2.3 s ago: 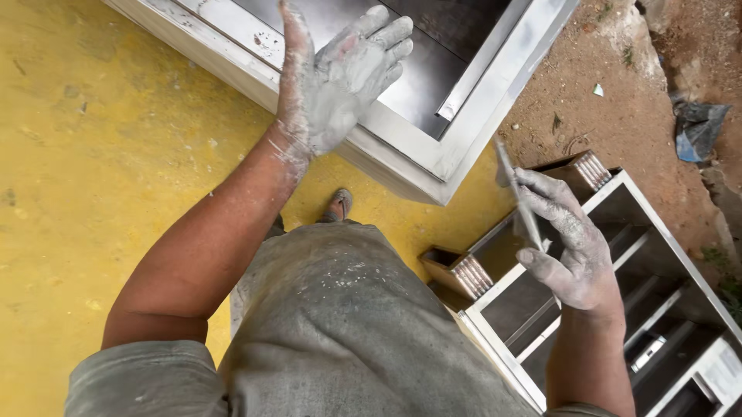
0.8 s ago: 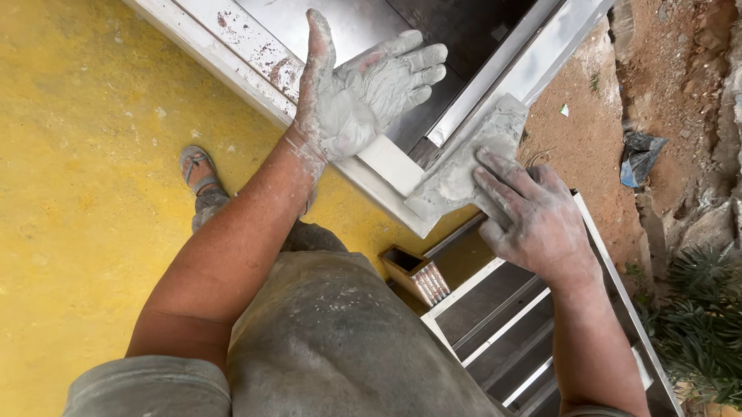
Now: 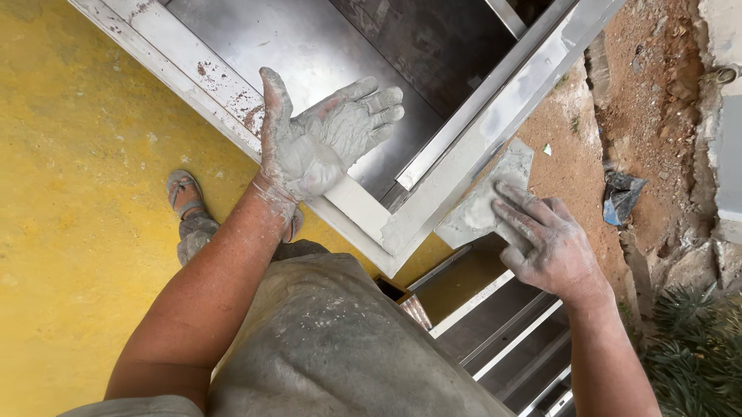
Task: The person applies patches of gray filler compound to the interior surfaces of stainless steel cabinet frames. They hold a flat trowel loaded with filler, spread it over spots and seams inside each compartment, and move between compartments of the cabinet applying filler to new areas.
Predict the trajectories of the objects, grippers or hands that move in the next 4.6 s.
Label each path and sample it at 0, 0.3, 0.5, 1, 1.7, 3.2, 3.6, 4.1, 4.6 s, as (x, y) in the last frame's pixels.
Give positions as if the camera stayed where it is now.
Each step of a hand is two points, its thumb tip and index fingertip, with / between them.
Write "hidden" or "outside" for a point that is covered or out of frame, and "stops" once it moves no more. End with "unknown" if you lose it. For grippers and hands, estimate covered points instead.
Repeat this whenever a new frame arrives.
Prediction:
flat T-shaped putty trowel: (494, 202) (498, 155) (510, 199) (420, 232) (472, 179) (641, 119) (578, 96) (370, 198) (328, 309)
left hand: (255, 70)/(372, 83) (251, 70)/(368, 81) (263, 67)/(377, 89) (300, 96)/(395, 132) (284, 83)/(390, 119) (313, 63)/(401, 108) outside/(367, 41) (394, 49)/(401, 97) (277, 69)/(294, 182)
right hand: (509, 249)/(493, 201) (511, 202)/(500, 157) (521, 251)/(510, 205) (435, 296)/(415, 246) (498, 236)/(473, 190) (630, 174)/(644, 101) (559, 110)/(602, 107) (335, 211)/(362, 206) (276, 347)/(334, 313)

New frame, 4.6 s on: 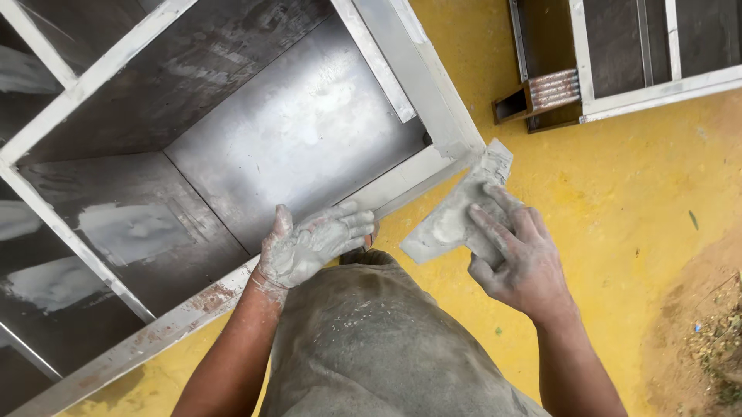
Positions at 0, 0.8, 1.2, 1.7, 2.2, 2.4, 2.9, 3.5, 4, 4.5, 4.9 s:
flat T-shaped putty trowel: (466, 211) (454, 207) (408, 196) (396, 213) (396, 204) (393, 206) (452, 218) (482, 184) (505, 120) (504, 205) (295, 262)
left hand: (276, 204)/(360, 203) (317, 214)/(379, 247) (280, 234)/(341, 267) (279, 239)/(338, 277) (278, 240)/(336, 275) (275, 240)/(336, 274) (296, 198)/(367, 229) (318, 208)/(372, 243) (319, 208)/(374, 234) (324, 200)/(378, 231) (89, 196)/(187, 168)
right hand: (477, 256)/(471, 209) (452, 252)/(448, 210) (410, 242)/(407, 201) (399, 253)/(394, 216) (402, 253)/(396, 208) (400, 255)/(395, 209) (451, 267)/(444, 226) (490, 235)/(477, 202) (504, 163)/(500, 122) (522, 249)/(514, 189) (321, 306)/(314, 257)

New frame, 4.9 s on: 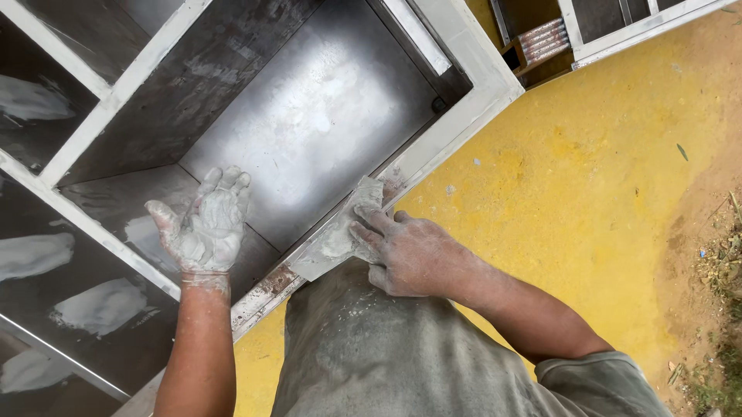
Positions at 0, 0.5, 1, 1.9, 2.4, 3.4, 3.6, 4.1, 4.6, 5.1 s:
flat T-shaped putty trowel: (344, 234) (414, 166) (517, 180) (495, 128) (501, 59) outside (452, 20) (446, 161) (499, 207) (406, 209)
left hand: (139, 201)/(220, 164) (220, 161)/(301, 137) (184, 85)/(316, 55) (270, 149)/(344, 114) (364, 199)/(378, 110) (442, 297)/(420, 211) (413, 349)/(378, 268) (468, 387)/(393, 270) (421, 174)/(374, 150) (464, 231)/(437, 221)
right hand: (379, 270)/(360, 226) (436, 218)/(431, 161) (527, 229)/(524, 183) (508, 171)/(497, 140) (551, 65)/(516, 59) outside (487, 47)/(484, 8) (480, 175)/(452, 192) (531, 172)/(497, 202) (448, 95)/(402, 50)

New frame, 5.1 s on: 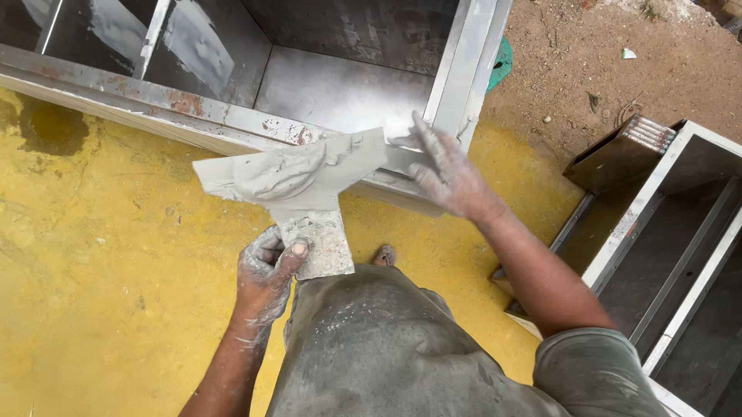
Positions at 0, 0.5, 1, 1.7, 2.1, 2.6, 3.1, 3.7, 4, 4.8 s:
flat T-shaped putty trowel: (299, 185) (307, 202) (336, 183) (332, 185) (318, 191) (344, 148) (289, 110) (291, 133) (308, 206) (333, 197)
left hand: (305, 245)/(307, 227) (316, 258)/(315, 234) (339, 246)/(335, 215) (336, 249)/(330, 220) (329, 250)/(321, 216) (341, 207)/(343, 177) (258, 164)/(281, 137) (244, 149)/(268, 143) (250, 186)/(287, 185) (265, 202)/(308, 185)
right hand: (411, 170)/(421, 116) (491, 164)/(509, 107) (483, 173)/(509, 121) (476, 124)/(500, 67) (476, 175)/(497, 122) (464, 179)/(471, 137) (419, 230)/(460, 216) (333, 205)/(372, 185) (324, 223)/(377, 226) (472, 152)/(499, 105)

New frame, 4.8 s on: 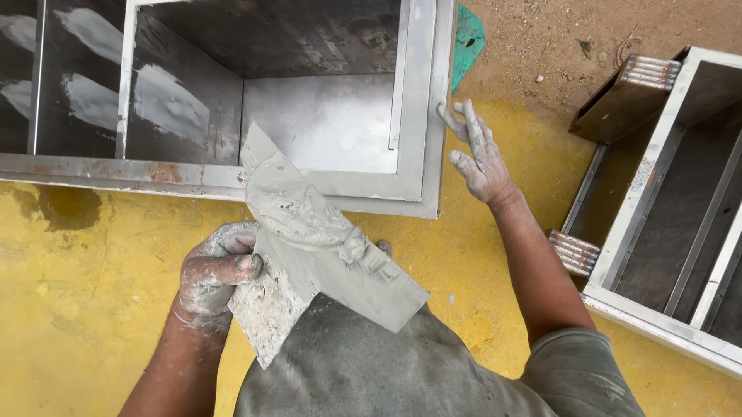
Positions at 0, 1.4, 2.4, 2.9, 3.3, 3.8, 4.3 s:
flat T-shaped putty trowel: (313, 243) (373, 242) outside (142, 113) outside outside outside
left hand: (243, 270)/(287, 236) (320, 254)/(344, 239) outside outside outside outside/(37, 87) outside/(64, 101)
right hand: (449, 157)/(466, 101) (419, 253)/(487, 213) (50, 198)/outside (181, 131)/(125, 101) outside outside outside

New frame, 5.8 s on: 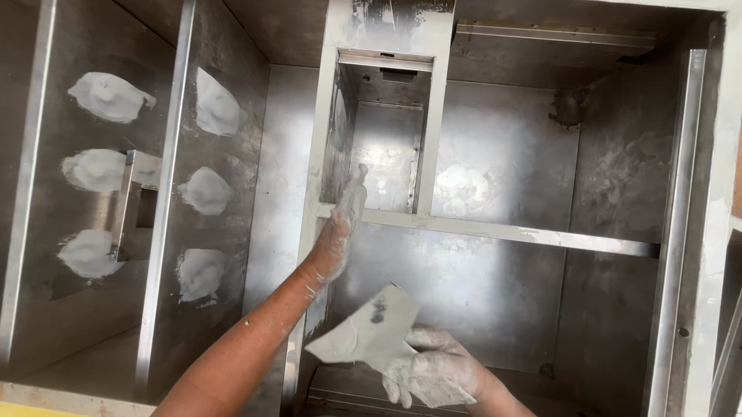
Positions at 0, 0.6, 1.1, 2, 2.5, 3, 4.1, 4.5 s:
flat T-shaped putty trowel: (373, 334) (470, 104) (485, 93) (501, 126) (465, 111) (495, 91) (500, 97) (440, 170)
left hand: (332, 209)/(364, 168) (298, 138)/(371, 139) (297, 153)/(367, 148) (298, 147)/(371, 144) (295, 145)/(368, 141) (309, 102)/(381, 99) (308, 85)/(372, 74) (306, 85)/(368, 72)
right hand: (415, 358)/(373, 334) (497, 134)/(461, 107) (515, 120)/(475, 99) (521, 149)/(483, 126) (495, 128)/(458, 116) (519, 117)/(483, 92) (527, 123)/(489, 98) (463, 176)/(434, 169)

